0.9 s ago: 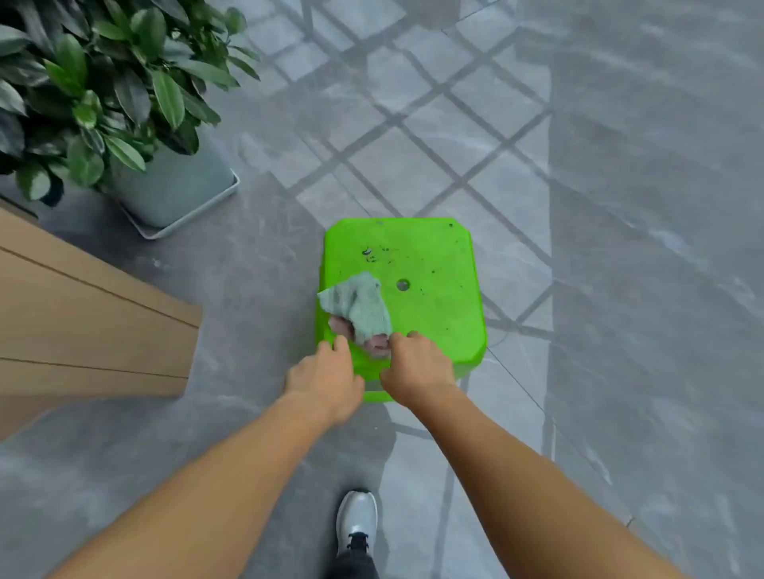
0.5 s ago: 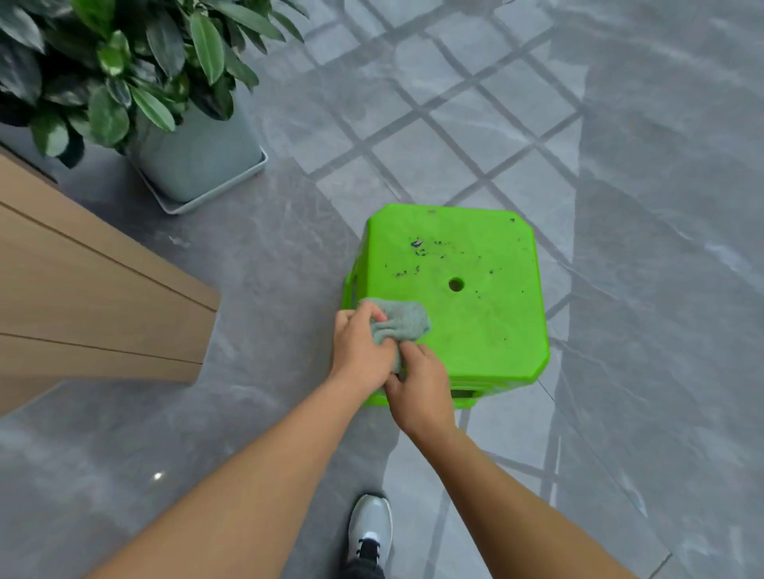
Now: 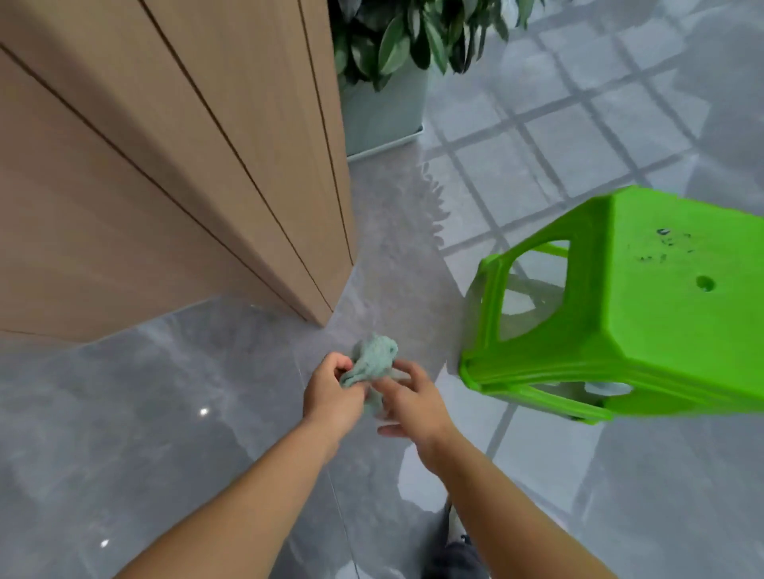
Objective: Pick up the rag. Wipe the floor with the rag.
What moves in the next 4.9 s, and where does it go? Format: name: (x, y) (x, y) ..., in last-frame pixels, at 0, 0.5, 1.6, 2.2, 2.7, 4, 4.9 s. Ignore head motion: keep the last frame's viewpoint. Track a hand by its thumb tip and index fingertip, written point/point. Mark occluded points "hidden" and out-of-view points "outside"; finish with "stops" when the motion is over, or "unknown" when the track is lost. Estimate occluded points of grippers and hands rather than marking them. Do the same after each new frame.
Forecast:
light green rag: (374, 364) (357, 352) (363, 266) (354, 300) (360, 276) (321, 355) (283, 346)
left hand: (367, 387)/(361, 379) (354, 375)/(340, 358) (328, 376)/(288, 345) (327, 374)/(285, 344) (328, 374)/(286, 344) (309, 393)/(265, 357) (304, 390)/(248, 376)
right hand: (372, 388)/(378, 370) (360, 354)/(357, 343) (372, 281)/(366, 259) (333, 317)/(348, 286) (338, 312)/(360, 264) (326, 400)/(314, 359) (292, 373)/(280, 348)

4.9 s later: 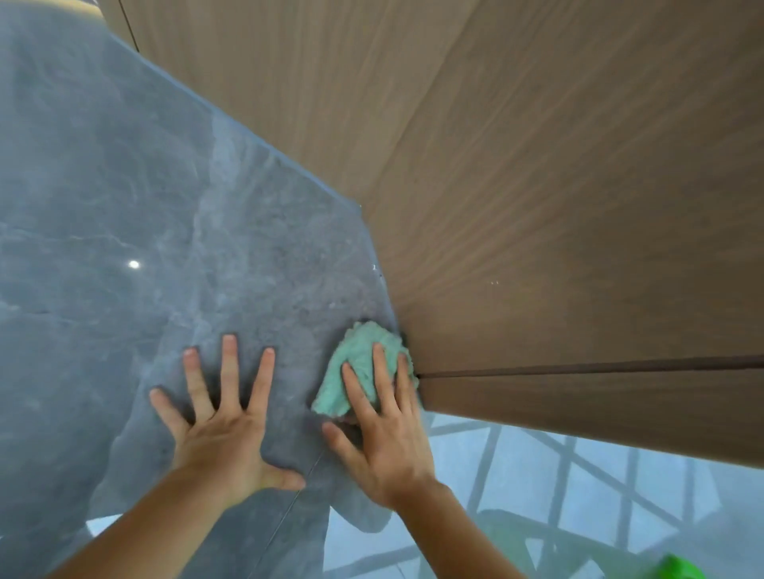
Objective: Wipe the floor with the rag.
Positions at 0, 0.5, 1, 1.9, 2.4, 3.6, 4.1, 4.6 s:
light green rag: (364, 371) (319, 214) (350, 348) (344, 287) (396, 447) (564, 405) (387, 427) (377, 390)
left hand: (317, 485)/(261, 347) (314, 485)/(261, 344) (313, 481)/(264, 343) (324, 496)/(273, 348) (330, 498)/(273, 347) (385, 549)/(327, 403) (352, 539)/(321, 427) (327, 509)/(314, 439)
right hand: (326, 425)/(349, 363) (268, 233)/(302, 202) (296, 402)/(331, 332) (299, 312)/(322, 272) (382, 499)/(380, 445) (520, 413)/(546, 394) (330, 502)/(351, 434) (336, 457)/(352, 403)

